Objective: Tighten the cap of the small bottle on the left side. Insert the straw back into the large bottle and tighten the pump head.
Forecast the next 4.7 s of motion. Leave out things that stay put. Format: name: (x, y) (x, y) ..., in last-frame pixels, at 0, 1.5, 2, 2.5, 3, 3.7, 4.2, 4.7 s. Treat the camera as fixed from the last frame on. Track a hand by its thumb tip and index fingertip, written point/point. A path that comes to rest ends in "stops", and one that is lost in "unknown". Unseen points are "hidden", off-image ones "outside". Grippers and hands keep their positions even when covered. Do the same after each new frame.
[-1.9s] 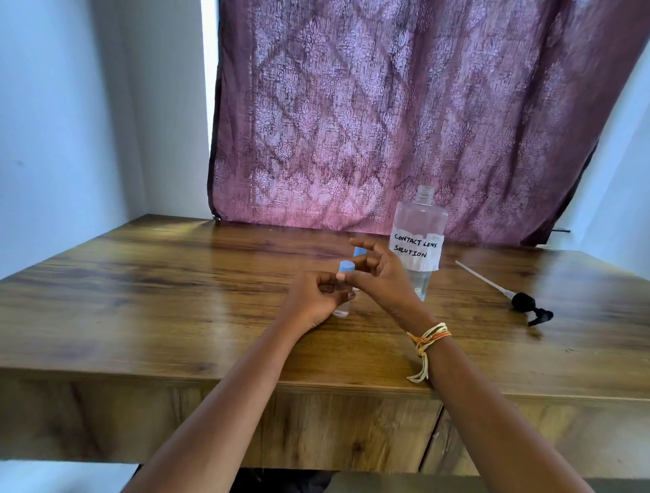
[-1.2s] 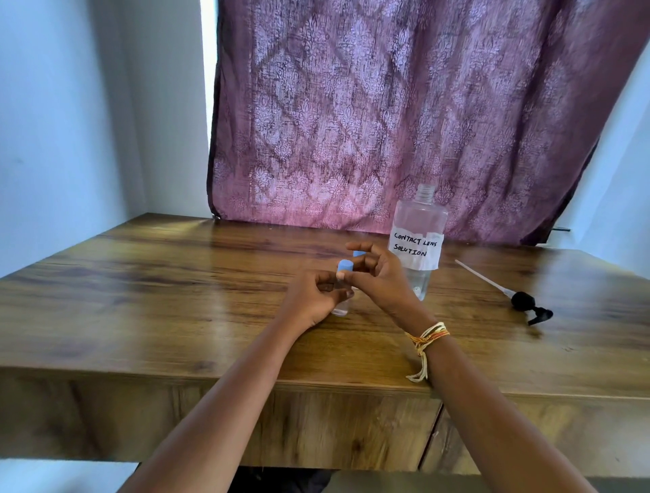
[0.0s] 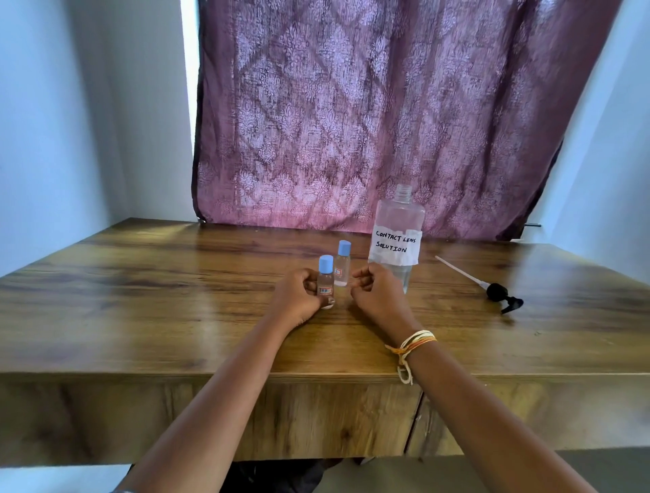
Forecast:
small clear bottle with blue cap: (325, 282) (324, 265) stops
black pump head with straw: (495, 292) (495, 292) (495, 292) (490, 272) (511, 187) (553, 95) (539, 43) (459, 88)
left hand: (333, 303)/(324, 282) (348, 275)/(325, 231) (422, 221)/(385, 184) (412, 220)/(388, 191) (410, 203)/(385, 166) (407, 200)/(386, 170) (399, 211)/(391, 193) (400, 212)/(390, 193)
right hand: (356, 287)/(354, 279) (405, 287)/(416, 279) (466, 283)/(476, 269) (471, 273)/(474, 275) (484, 190)/(491, 192) (529, 96)/(545, 99) (508, 51)/(535, 34) (434, 112)/(448, 95)

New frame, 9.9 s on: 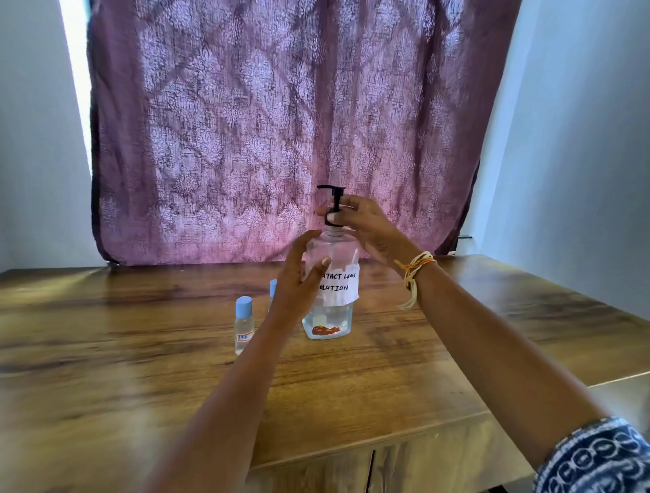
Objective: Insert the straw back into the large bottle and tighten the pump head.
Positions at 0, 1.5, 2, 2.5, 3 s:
left hand: (328, 257)/(320, 231) (325, 259)/(319, 240) (328, 257)/(318, 237) (331, 301)/(289, 260) (330, 355)/(326, 320)
right hand: (327, 224)/(327, 210) (326, 221)/(324, 210) (328, 225)/(333, 214) (347, 317)/(350, 294) (326, 341)/(328, 324)

